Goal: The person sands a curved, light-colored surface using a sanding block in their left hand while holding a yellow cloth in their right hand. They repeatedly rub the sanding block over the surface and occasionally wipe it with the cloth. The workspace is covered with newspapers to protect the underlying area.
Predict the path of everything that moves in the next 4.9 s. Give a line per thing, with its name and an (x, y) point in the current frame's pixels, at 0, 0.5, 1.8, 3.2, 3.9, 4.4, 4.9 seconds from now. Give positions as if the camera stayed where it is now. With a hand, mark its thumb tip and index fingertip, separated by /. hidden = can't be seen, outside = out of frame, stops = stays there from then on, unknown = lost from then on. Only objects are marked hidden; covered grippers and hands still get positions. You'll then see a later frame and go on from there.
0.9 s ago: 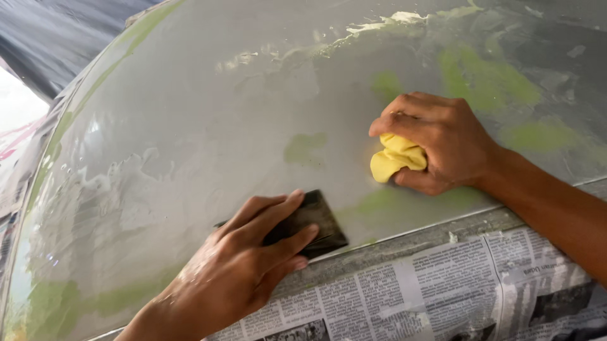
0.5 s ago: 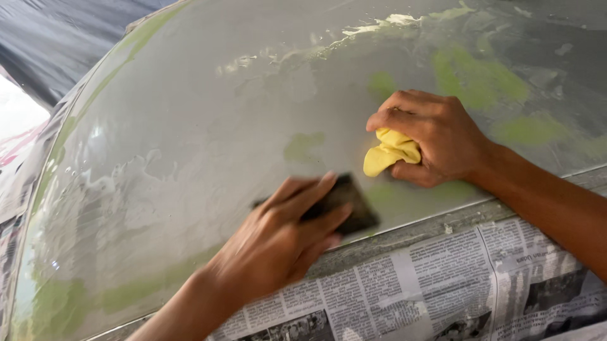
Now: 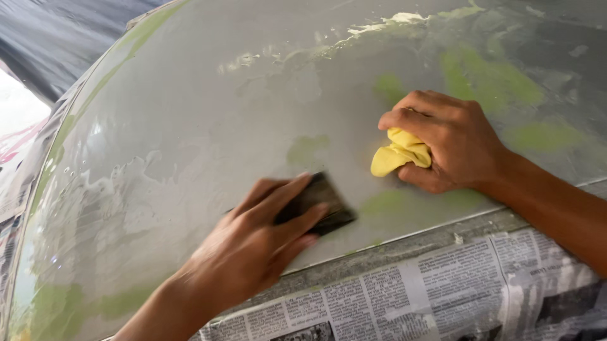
black sanding block: (298, 211) (333, 209) (398, 186) (358, 223) (377, 242) (362, 226) (368, 236)
crumpled yellow cloth: (401, 152) (404, 138) (264, 194) (277, 137) (295, 148) (307, 147) (305, 144)
left hand: (313, 240)/(323, 203) (352, 243)/(358, 210) (280, 222)/(268, 161) (284, 160)/(268, 115) (302, 171)/(287, 128) (307, 166)/(295, 126) (308, 162)/(295, 124)
right hand: (397, 165)/(387, 127) (394, 150)/(392, 112) (390, 233)/(367, 182) (357, 261)/(328, 228) (371, 280)/(342, 242) (353, 267)/(331, 228) (353, 268)/(333, 229)

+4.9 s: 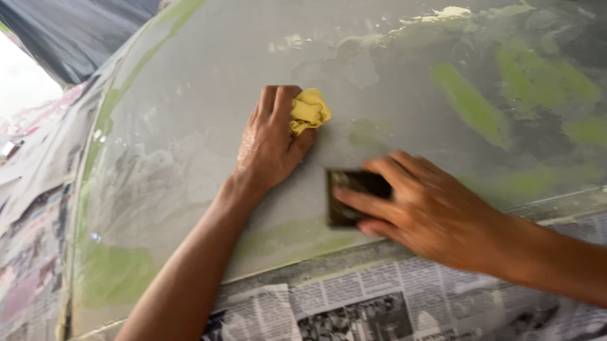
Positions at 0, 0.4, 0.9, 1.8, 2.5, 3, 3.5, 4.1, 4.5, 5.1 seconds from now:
black sanding block: (371, 199) (376, 205) (350, 173) (365, 176) (364, 176) (366, 157) (375, 195) (405, 185) (397, 137) (384, 171)
right hand: (356, 228)/(337, 193) (357, 226)/(337, 193) (346, 215)/(330, 183) (354, 209)/(339, 176) (342, 213)/(329, 180) (348, 191)/(339, 160) (365, 199)/(357, 172) (393, 188)/(382, 153) (379, 159)/(376, 127) (369, 174)/(364, 140)

